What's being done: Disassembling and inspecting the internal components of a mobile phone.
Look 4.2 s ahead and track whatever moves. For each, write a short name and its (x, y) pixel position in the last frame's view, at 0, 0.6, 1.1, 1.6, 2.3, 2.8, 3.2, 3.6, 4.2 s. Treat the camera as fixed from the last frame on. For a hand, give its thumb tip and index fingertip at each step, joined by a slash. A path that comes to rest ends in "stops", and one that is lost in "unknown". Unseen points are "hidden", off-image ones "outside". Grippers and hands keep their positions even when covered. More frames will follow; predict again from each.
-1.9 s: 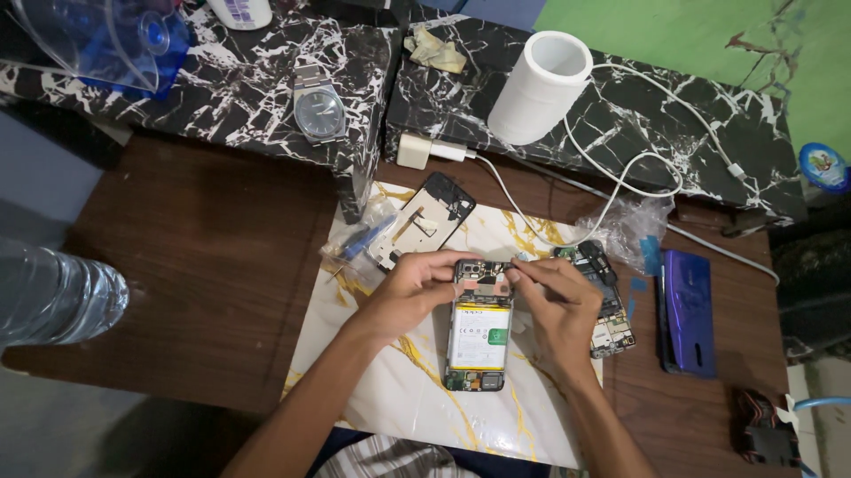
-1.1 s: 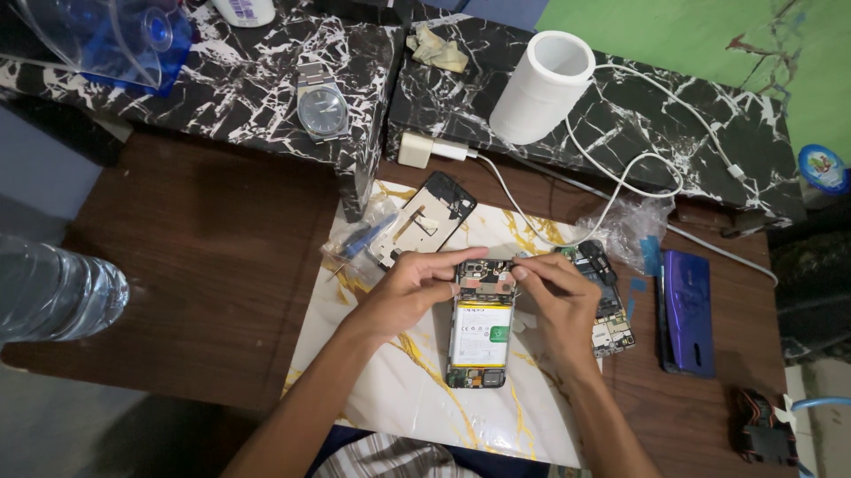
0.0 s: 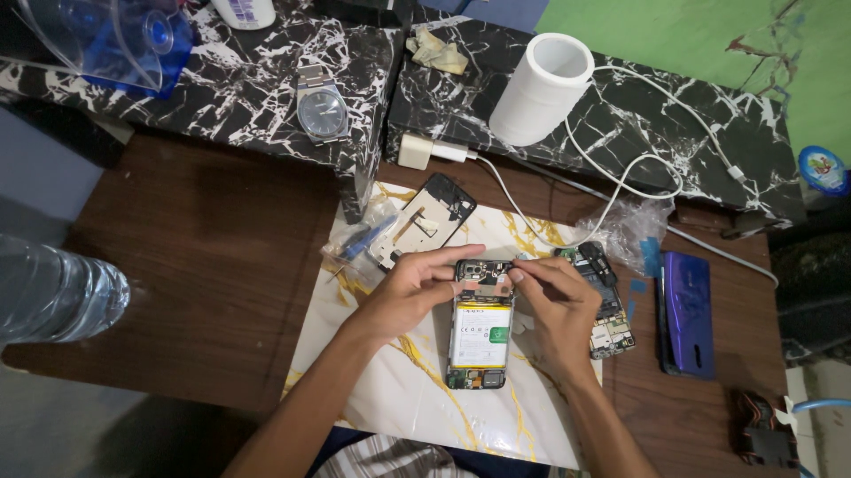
left hand: (466, 290)/(485, 249) (467, 285)/(484, 257) (469, 287)/(485, 253) (468, 285)/(483, 252) (469, 284)/(482, 255) (473, 294)/(481, 279) (474, 295)/(482, 279) (470, 290)/(478, 278) (461, 273)/(469, 281)
right hand: (516, 276)/(516, 261) (518, 275)/(516, 260) (516, 277)/(515, 253) (509, 280)/(511, 255) (509, 278)/(509, 258) (496, 273)/(491, 267) (493, 274)/(490, 272) (496, 285)/(496, 289) (494, 287)/(490, 284)

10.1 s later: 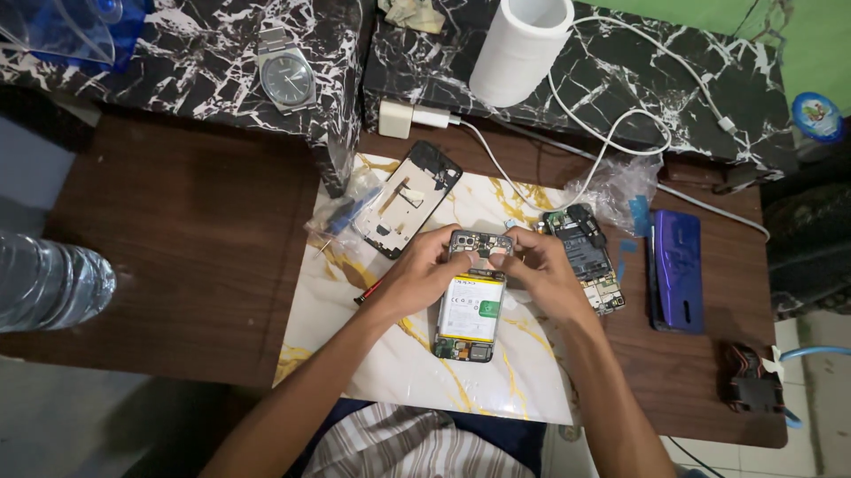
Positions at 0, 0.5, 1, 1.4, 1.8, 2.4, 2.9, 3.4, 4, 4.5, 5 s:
left hand: (474, 259)/(473, 257) (473, 260)/(475, 254) (475, 266)/(477, 266) (481, 273)/(486, 268) (483, 274)/(489, 267) (478, 270)/(481, 269) (473, 265)/(476, 264) (468, 258)/(470, 251) stops
right hand: (493, 263)/(495, 261) (497, 262)/(498, 264) (496, 254)/(496, 271) (492, 255)/(487, 265) (485, 251)/(488, 267) (496, 249)/(490, 259) (499, 262)/(488, 263) (501, 282)/(500, 277) (493, 281)/(485, 268) stops

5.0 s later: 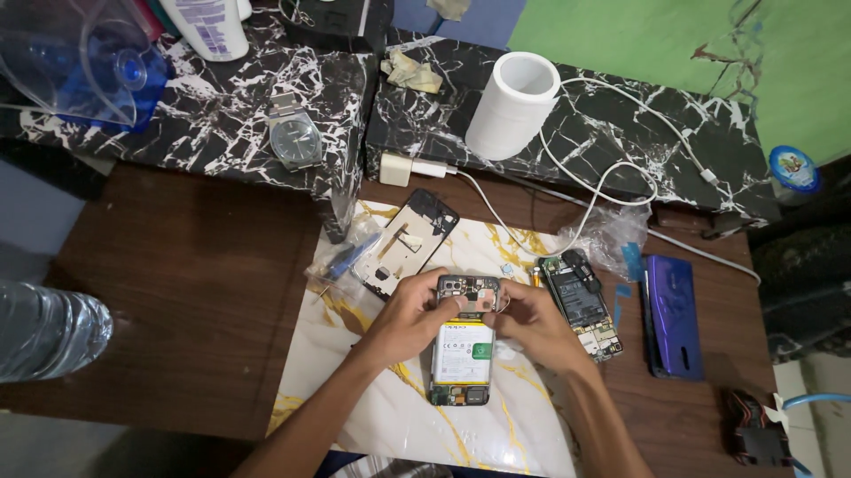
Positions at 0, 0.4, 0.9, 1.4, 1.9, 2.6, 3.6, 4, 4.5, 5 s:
right hand: (485, 323)/(477, 308) (495, 319)/(500, 280) (488, 324)/(491, 285) (479, 324)/(470, 296) (478, 322)/(472, 295) (476, 317)/(480, 289) (474, 321)/(473, 312) (474, 316)/(473, 312) (477, 313)/(474, 295) (476, 315)/(474, 309)

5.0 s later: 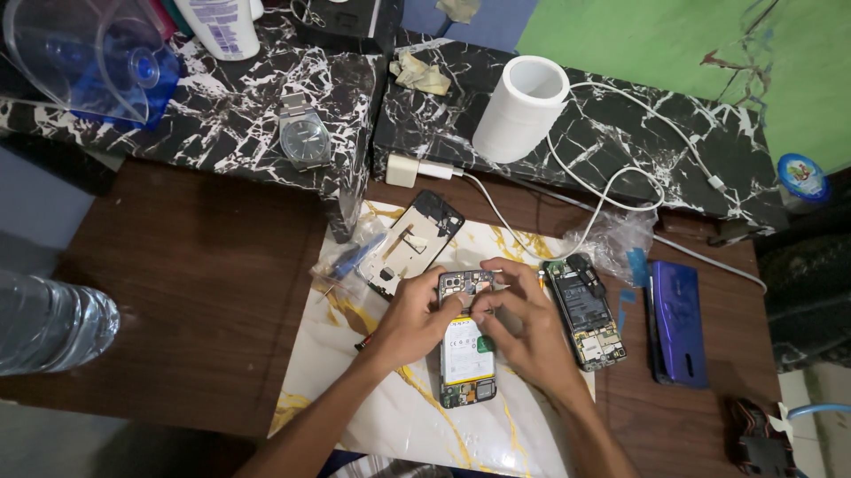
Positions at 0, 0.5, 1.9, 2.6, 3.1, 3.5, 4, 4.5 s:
right hand: (479, 319)/(477, 313) (479, 317)/(479, 306) (483, 323)/(479, 284) (482, 325)/(486, 285) (484, 328)/(478, 290) stops

